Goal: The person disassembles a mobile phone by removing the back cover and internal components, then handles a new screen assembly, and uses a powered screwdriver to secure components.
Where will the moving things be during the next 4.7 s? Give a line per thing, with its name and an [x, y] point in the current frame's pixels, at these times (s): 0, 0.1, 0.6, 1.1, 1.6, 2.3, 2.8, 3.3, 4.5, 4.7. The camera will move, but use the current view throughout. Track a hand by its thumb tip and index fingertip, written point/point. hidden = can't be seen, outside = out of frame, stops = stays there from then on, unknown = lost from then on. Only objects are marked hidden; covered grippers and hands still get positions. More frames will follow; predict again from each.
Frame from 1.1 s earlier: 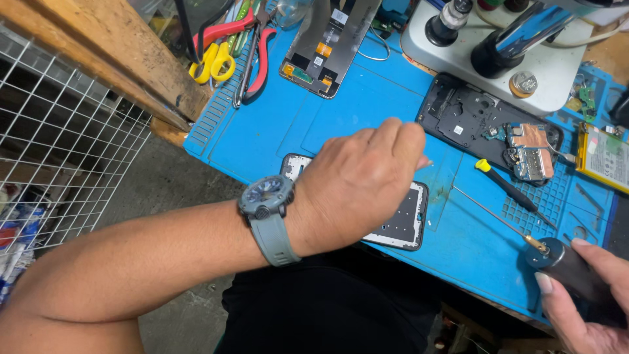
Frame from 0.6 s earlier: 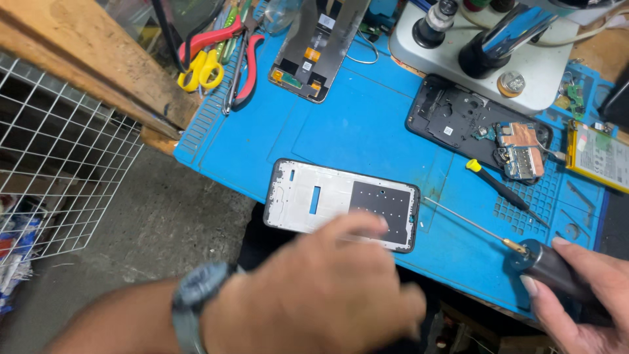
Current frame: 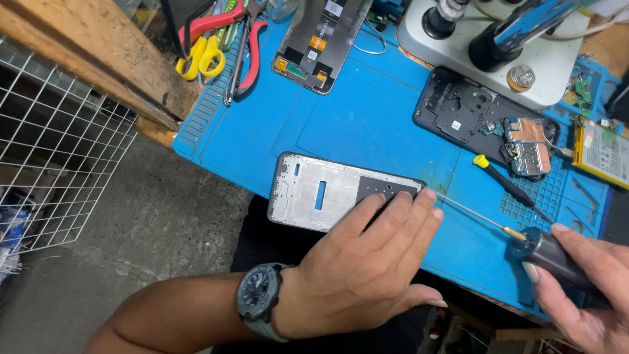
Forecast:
silver and black phone midframe: [346, 199] [346, 198] [348, 197] [358, 205] [380, 205] [380, 205] [380, 205] [383, 205] stops
dark electric rotary tool with long metal shaft: [550, 256] [551, 254] [563, 246] [573, 250] [518, 334] [518, 329] [564, 286] [565, 261] [556, 237] [538, 228]
left hand: [440, 304]/[437, 214] [439, 300]/[434, 208] [425, 291]/[429, 212] [398, 277]/[387, 170] outside/[414, 325] [376, 343]/[374, 340] [385, 341]/[405, 288] outside/[452, 238] [483, 343]/[440, 214] [482, 341]/[438, 214]
right hand: [530, 266]/[558, 228] [531, 264]/[558, 226] [536, 253]/[569, 220] [546, 263]/[582, 237] [527, 311]/[540, 299] [535, 317]/[540, 301] [554, 295]/[564, 264] [571, 284]/[573, 242] [548, 258]/[564, 210] [529, 248]/[547, 202]

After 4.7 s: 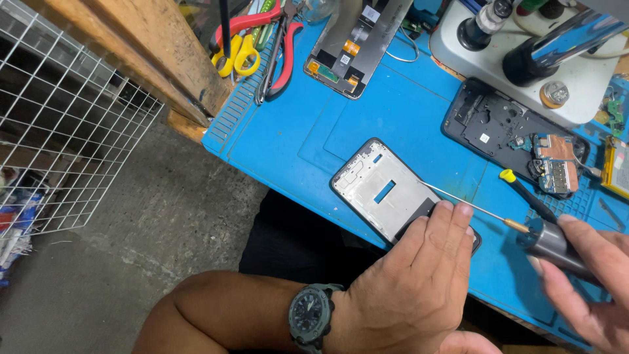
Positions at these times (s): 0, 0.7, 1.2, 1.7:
silver and black phone midframe: [405, 211] [408, 206] [408, 205] [408, 193]
dark electric rotary tool with long metal shaft: [553, 245] [541, 214] [520, 186] [576, 213]
left hand: outside/[458, 225] [506, 349]/[465, 217] [508, 342]/[466, 215] [385, 237]/[448, 145]
right hand: [543, 264]/[565, 219] [530, 226]/[549, 186] [516, 203]/[531, 161] [546, 223]/[585, 188]

